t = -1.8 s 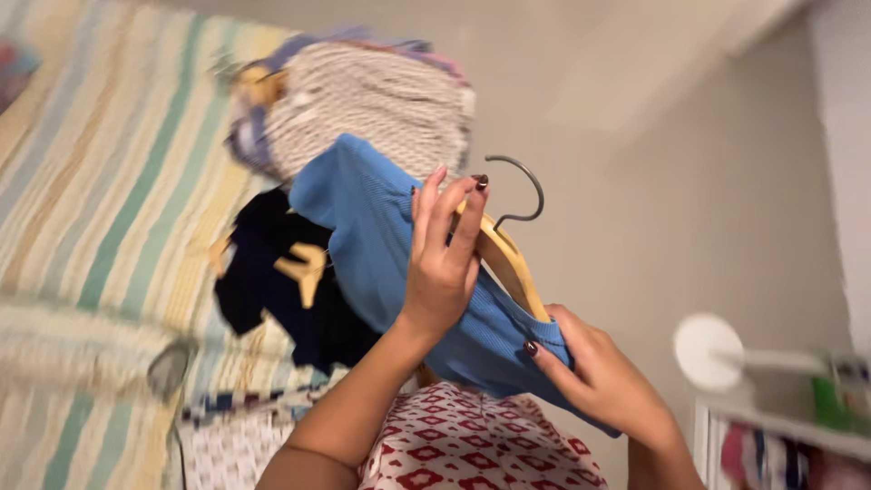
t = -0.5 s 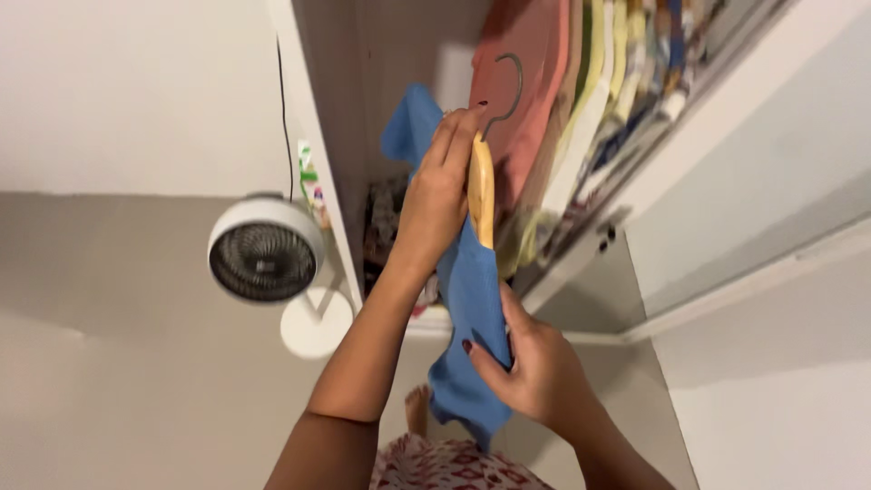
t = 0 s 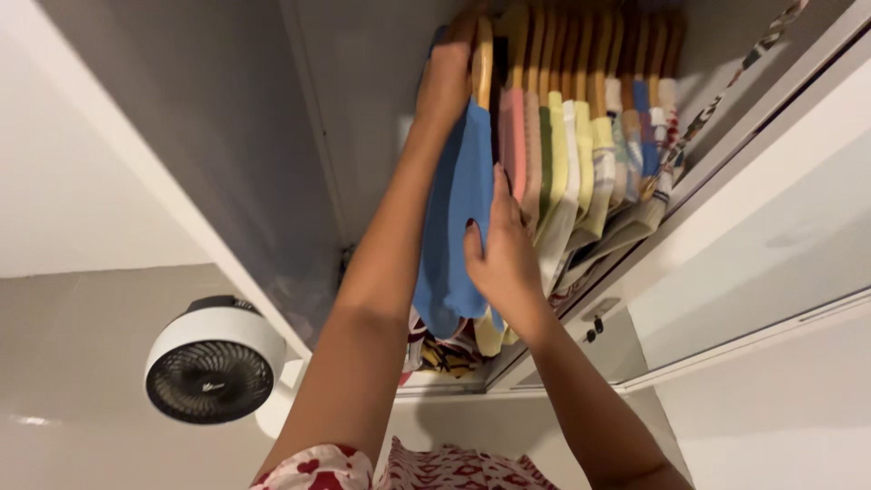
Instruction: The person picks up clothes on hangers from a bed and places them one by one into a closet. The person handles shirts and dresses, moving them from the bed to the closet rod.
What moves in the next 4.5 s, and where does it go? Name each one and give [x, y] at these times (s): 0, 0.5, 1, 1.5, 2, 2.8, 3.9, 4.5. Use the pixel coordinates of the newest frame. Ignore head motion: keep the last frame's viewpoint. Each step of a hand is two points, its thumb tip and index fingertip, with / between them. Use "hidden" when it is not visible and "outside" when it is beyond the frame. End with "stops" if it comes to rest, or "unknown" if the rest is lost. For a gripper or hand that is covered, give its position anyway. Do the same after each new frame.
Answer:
light blue top on wooden hanger: [456, 211] [473, 179] [492, 175] [491, 197] [465, 220] stops
left hand: [485, 42]/outside [493, 32]/[496, 7] [483, 36]/[477, 8] [498, 90]/[464, 66] [453, 329]/[406, 283] outside unknown
right hand: [472, 225]/[500, 164] [495, 187]/[518, 139] [492, 203]/[524, 146] [521, 234]/[551, 179] [496, 314]/[494, 254] outside unknown

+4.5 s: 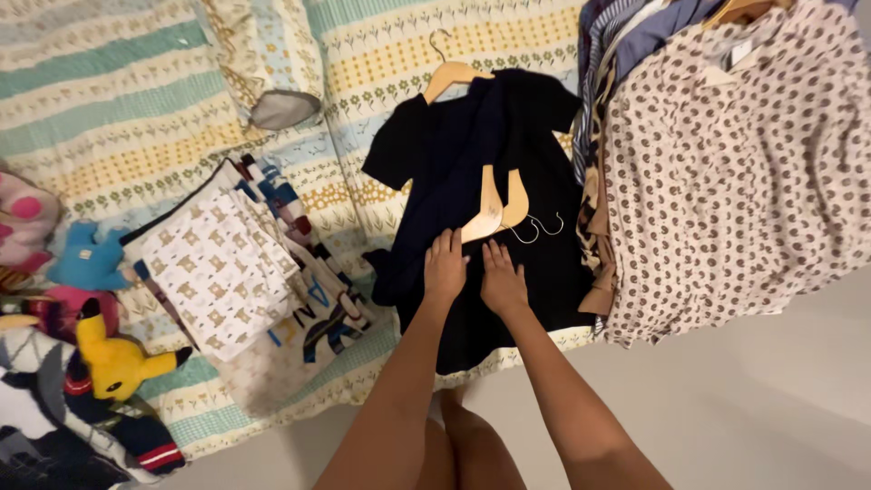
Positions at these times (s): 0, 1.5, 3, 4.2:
navy top on wooden hanger: [449, 184] [567, 481] hidden outside
left hand: [464, 258]/[456, 230] outside unknown
right hand: [486, 277]/[486, 246] outside unknown

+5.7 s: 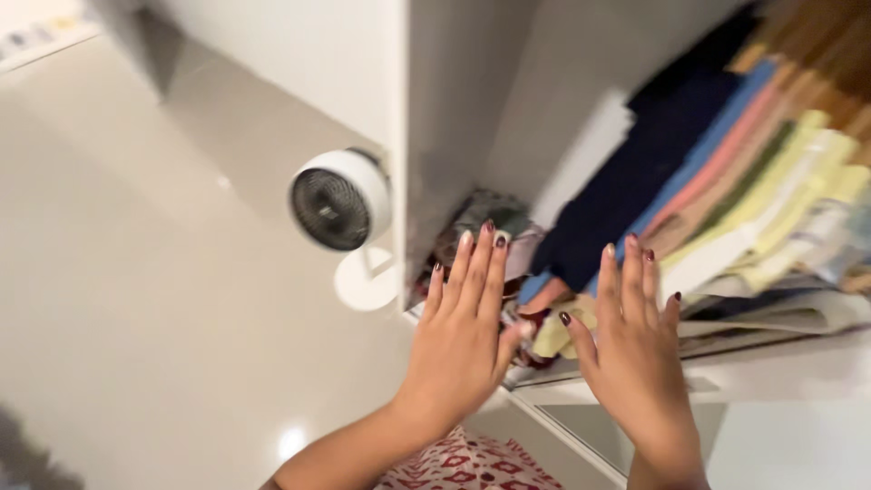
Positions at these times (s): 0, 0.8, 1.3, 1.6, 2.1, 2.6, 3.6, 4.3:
left hand: [522, 326]/[492, 248] outside outside outside outside outside outside outside
right hand: [570, 318]/[612, 254] outside outside outside outside outside outside outside

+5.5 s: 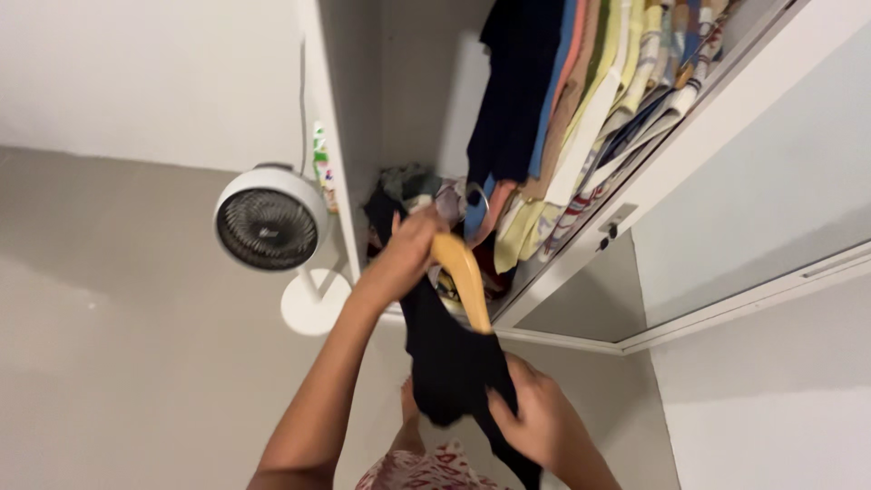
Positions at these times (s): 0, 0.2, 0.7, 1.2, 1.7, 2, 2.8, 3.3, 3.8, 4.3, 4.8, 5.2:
black short-sleeved top on wooden hanger: [442, 340] [459, 229] [483, 110] [482, 115] [482, 138] [486, 153] [445, 170] stops
left hand: [441, 249]/[444, 227] [448, 123]/[462, 60] outside outside [501, 29]/[520, 28] [502, 52]/[528, 61] [493, 168]/[461, 118] [351, 399]/[266, 400] outside outside outside outside
right hand: [484, 388]/[495, 335] [485, 230]/[494, 211] [506, 38]/outside [515, 27]/[535, 0] [539, 105]/[562, 56] [539, 139]/[553, 84] [514, 184]/[537, 126] [384, 373]/[341, 300] outside outside outside outside

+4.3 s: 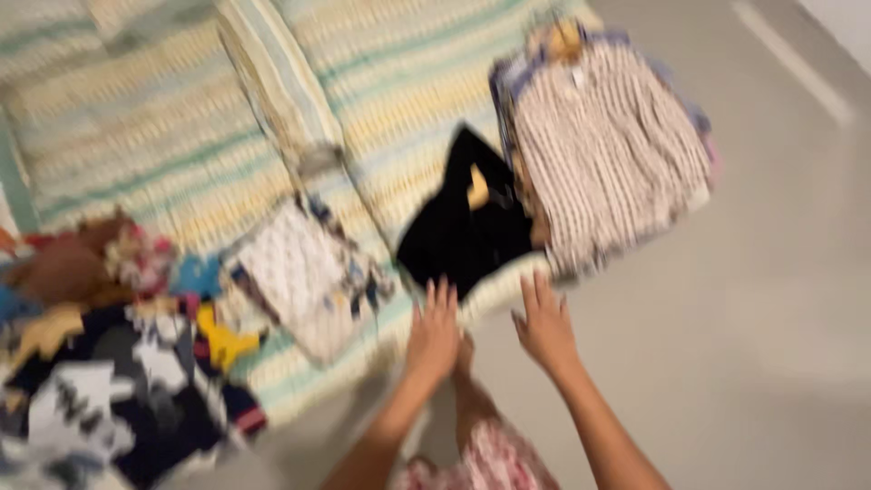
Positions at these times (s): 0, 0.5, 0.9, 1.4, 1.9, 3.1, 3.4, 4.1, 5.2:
black buttoned garment on wooden hanger: [463, 225] [463, 225] [468, 214] [469, 145] [465, 107] [557, 229] [639, 346] outside hidden
left hand: [460, 336]/[453, 295] [453, 244]/[448, 228] [454, 226]/[445, 215] [445, 129]/[434, 118] [438, 103]/[417, 80] [553, 203]/[565, 187] [646, 303]/[667, 295] outside unknown
right hand: [513, 316]/[528, 276] [480, 228]/[483, 220] [465, 199]/[466, 205] [464, 111]/[470, 111] [481, 37]/[489, 41] [610, 322]/[627, 313] [657, 457]/[679, 454] outside unknown

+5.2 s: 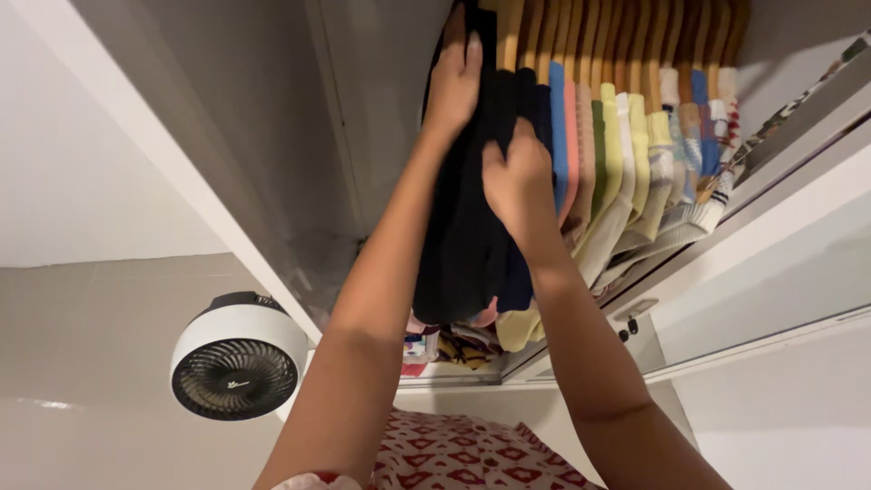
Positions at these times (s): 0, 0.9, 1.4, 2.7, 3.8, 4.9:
left hand: [472, 46]/[471, 48] [501, 47]/[490, 13] [484, 26]/[475, 6] outside unknown
right hand: [494, 143]/[504, 124] [574, 173]/[598, 130] [565, 160]/[586, 119] outside unknown

